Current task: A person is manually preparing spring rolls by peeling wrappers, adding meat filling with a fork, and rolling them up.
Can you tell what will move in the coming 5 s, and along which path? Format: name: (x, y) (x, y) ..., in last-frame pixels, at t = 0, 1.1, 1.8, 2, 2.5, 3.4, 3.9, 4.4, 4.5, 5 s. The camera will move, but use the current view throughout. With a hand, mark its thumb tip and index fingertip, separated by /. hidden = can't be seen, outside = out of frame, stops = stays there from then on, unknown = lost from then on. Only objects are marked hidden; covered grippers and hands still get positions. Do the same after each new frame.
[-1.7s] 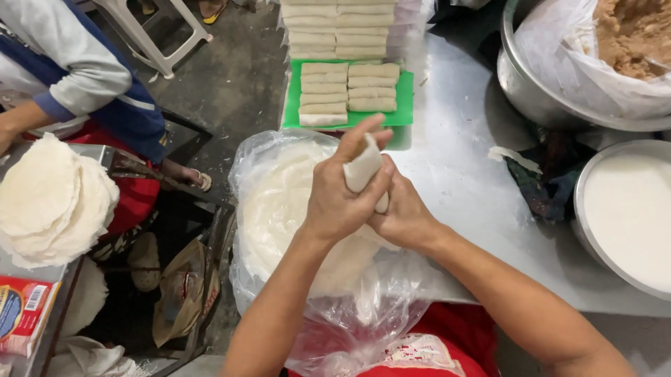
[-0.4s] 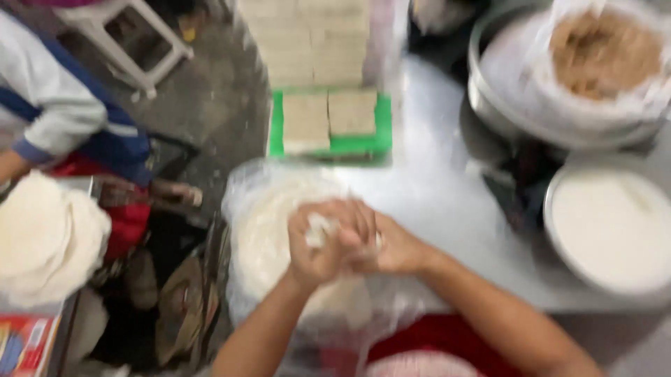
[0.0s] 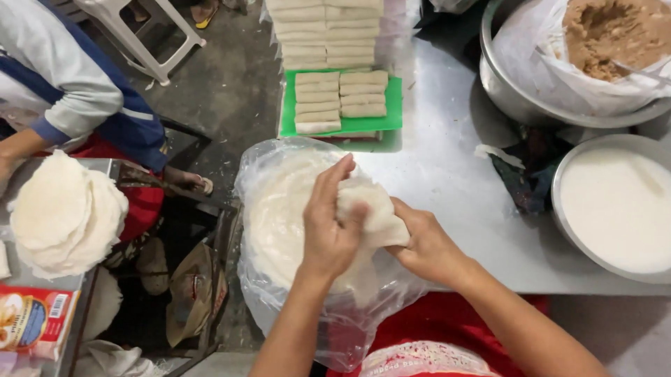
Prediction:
bunch of thin white spring roll wrappers: (372, 215) (385, 238) (356, 192) (360, 218) (342, 233) (370, 213) (369, 195) (369, 209) (369, 208) (378, 228)
left hand: (367, 205)/(351, 161) (419, 222)/(412, 201) (358, 183)/(350, 156) (334, 197)/(330, 171) (298, 222)/(284, 194) (342, 244)/(312, 197) (356, 244)/(325, 198) (338, 234)/(316, 192) (360, 233)/(319, 186) (365, 230)/(364, 202)
right hand: (376, 240)/(366, 214) (363, 253)/(370, 221) (359, 234)/(354, 187) (382, 232)/(376, 186) (388, 315)/(372, 302) (375, 239)/(371, 228) (376, 242)/(374, 237) (392, 205)/(384, 201) (385, 215)/(375, 211) (368, 229)/(375, 194)

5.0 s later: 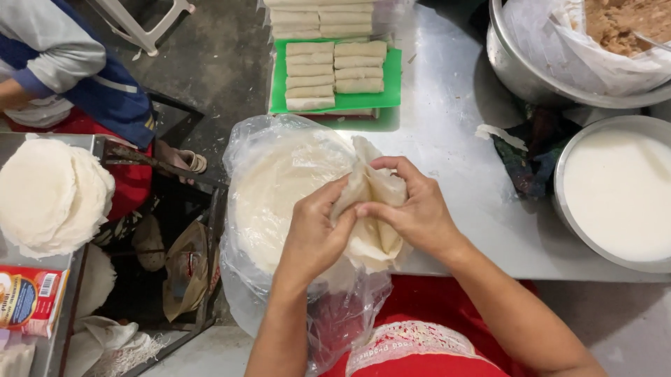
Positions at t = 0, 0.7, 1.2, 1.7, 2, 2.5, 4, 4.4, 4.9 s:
bunch of thin white spring roll wrappers: (372, 204) (387, 198) (462, 141) (402, 184) (400, 190) (401, 202) (423, 187) (415, 198) (413, 199)
left hand: (358, 205)/(360, 175) (321, 167)/(317, 172) (333, 187)/(342, 174) (371, 215)/(362, 188) (377, 216)/(364, 182) (369, 191)/(365, 175) (357, 216)/(359, 208) (416, 227)/(402, 206) (399, 213)/(400, 202)
right hand: (361, 204)/(372, 168) (436, 147)/(426, 154) (444, 175)/(443, 159) (375, 223)/(380, 210) (395, 206)/(390, 201) (439, 191)/(426, 184) (419, 228)/(415, 228) (421, 218)/(417, 203) (424, 203)/(414, 193)

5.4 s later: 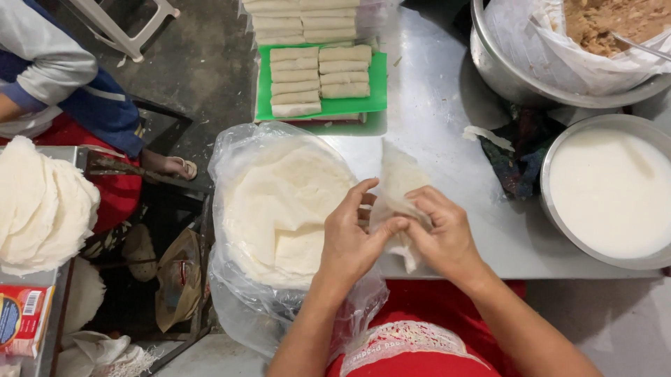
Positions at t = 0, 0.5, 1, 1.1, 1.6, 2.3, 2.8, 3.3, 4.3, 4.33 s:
bunch of thin white spring roll wrappers: (401, 199) (405, 215) (395, 223) (397, 223) (392, 230) (425, 175) (408, 179) (408, 175) (402, 204) (401, 206)
left hand: (398, 214)/(379, 187) (372, 207)/(382, 197) (369, 203)/(373, 187) (368, 204)/(375, 184) (384, 195)/(383, 184) (354, 191)/(349, 160) (376, 200)/(349, 160) (371, 201)/(337, 161) (367, 208)/(374, 194) (364, 208)/(372, 194)
right hand: (400, 215)/(396, 216) (425, 197)/(410, 182) (416, 216)/(396, 207) (413, 215)/(402, 198) (404, 210)/(390, 197) (456, 184)/(459, 158) (404, 216)/(404, 194) (388, 197)/(384, 194) (417, 170)/(417, 166) (422, 166)/(423, 162)

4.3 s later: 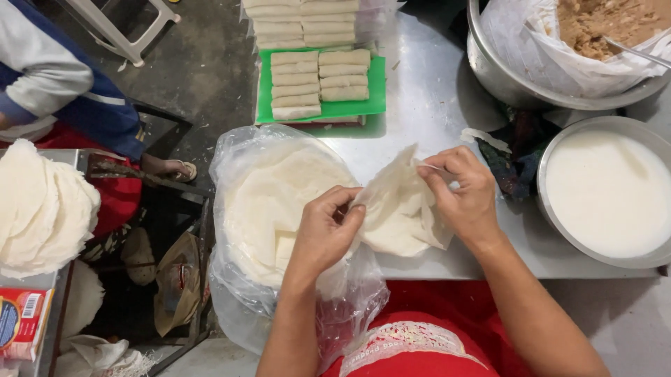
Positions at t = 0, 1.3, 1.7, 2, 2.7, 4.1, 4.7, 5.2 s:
bunch of thin white spring roll wrappers: (401, 206) (331, 192) (331, 196) (321, 201) (416, 226) (399, 218) stops
single thin translucent spring roll wrapper: hidden (464, 173) (384, 203) (405, 187) (280, 155) hidden hidden hidden
left hand: (364, 208)/(371, 195) (277, 186)/(285, 172) (304, 183)/(311, 168) (276, 195)/(287, 181) (389, 187)/(398, 175) (365, 215)/(367, 205) (360, 212)/(363, 198) (371, 214)/(375, 207)
right hand: (421, 167)/(421, 163) (468, 159)/(474, 142) (370, 211)/(367, 198) (403, 182)/(405, 181) (277, 132)/(242, 103) (374, 223)/(377, 217) (389, 212)/(393, 213) (385, 216)/(388, 197)

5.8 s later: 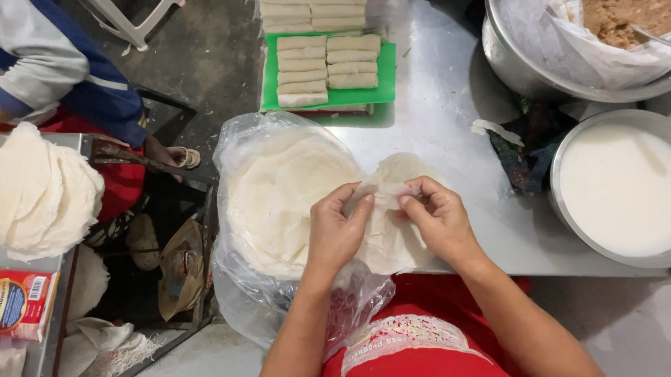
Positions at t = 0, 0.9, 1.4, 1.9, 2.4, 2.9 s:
bunch of thin white spring roll wrappers: (393, 215) (388, 218) (390, 170) (391, 188) stops
left hand: (372, 196)/(377, 187) (380, 194)/(374, 190) (384, 182)/(373, 179) (379, 188)/(379, 181) (369, 184)/(370, 175) (373, 196)/(374, 169)
right hand: (399, 200)/(394, 194) (392, 194)/(393, 193) (397, 161)/(401, 153) (385, 187)/(395, 162) (397, 187)/(398, 179) (391, 186)/(396, 177)

